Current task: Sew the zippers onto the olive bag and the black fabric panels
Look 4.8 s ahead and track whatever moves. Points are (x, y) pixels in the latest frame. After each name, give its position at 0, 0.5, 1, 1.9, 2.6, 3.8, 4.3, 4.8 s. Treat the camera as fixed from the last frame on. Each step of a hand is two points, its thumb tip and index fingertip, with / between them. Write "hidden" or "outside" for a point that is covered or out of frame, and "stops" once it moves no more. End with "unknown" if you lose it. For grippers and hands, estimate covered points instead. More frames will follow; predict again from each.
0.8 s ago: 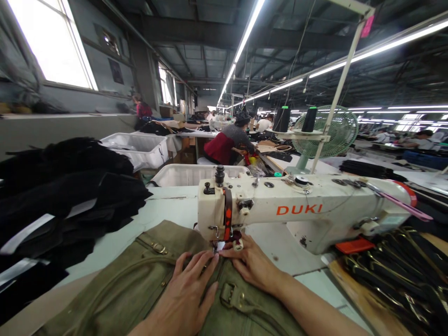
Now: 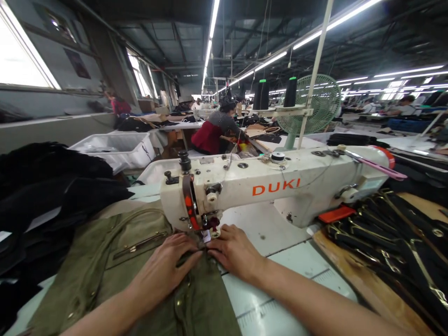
olive bag panel with handles and zipper: (143, 278) (148, 270) (158, 263) (142, 271) (141, 273) (136, 273) (134, 267) (133, 266)
left hand: (196, 253)/(201, 254) (203, 251)/(204, 247) (207, 247)/(203, 243) (202, 243)/(203, 244) (196, 248)/(205, 249) unknown

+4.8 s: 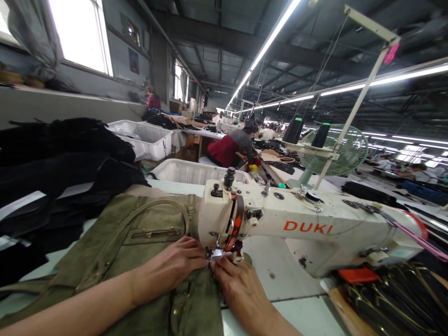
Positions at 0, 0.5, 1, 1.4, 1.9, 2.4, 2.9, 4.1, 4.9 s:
olive bag panel with handles and zipper: (143, 266) (144, 266) (143, 280) outside outside outside outside outside outside
left hand: (204, 265)/(217, 268) (206, 262)/(215, 268) (198, 261)/(208, 259) (188, 267)/(185, 248) (175, 281)/(191, 266) outside unknown
right hand: (214, 274)/(208, 270) (215, 271)/(209, 264) (219, 268)/(210, 263) (222, 271)/(216, 271) (223, 315)/(213, 287) outside unknown

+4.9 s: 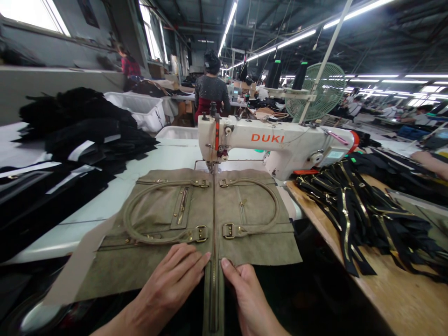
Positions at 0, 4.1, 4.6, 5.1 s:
olive bag panel with handles and zipper: (206, 217) (207, 184) (205, 178) (206, 173)
left hand: (198, 271)/(213, 258) (203, 207)/(212, 184) (205, 192)/(212, 176) (201, 184)/(207, 178)

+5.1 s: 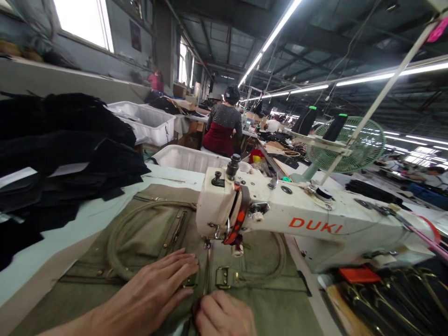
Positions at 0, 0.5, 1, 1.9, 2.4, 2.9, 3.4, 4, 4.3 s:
olive bag panel with handles and zipper: (202, 257) (196, 243) (193, 237) (195, 233) (194, 226) stops
left hand: (188, 286)/(201, 268) (195, 259)/(204, 248) (191, 268)/(204, 253) (198, 260)/(204, 268) (200, 251)/(208, 259) (199, 244)/(208, 251) (202, 247)/(208, 252) (202, 248)/(205, 243) (191, 239)/(185, 217)

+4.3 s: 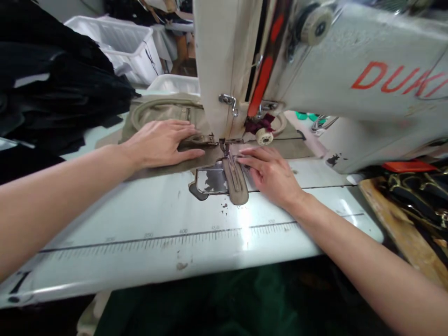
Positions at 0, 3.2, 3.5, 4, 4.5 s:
olive bag panel with handles and zipper: (206, 135) (158, 157) (154, 153) (128, 163) (131, 157)
left hand: (204, 149)/(193, 134) (228, 184)/(221, 184) (234, 193)/(229, 175) (226, 196)/(230, 165) (226, 195)/(230, 162)
right hand: (250, 165)/(236, 162) outside unknown

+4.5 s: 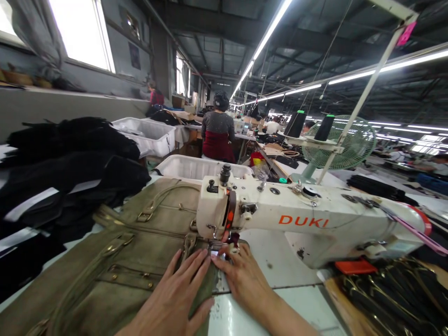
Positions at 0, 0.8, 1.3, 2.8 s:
olive bag panel with handles and zipper: (134, 254) (131, 261) (133, 252) (169, 228)
left hand: (206, 297)/(214, 260) (208, 298)/(213, 260) (207, 295)/(214, 258) (198, 267)/(210, 255)

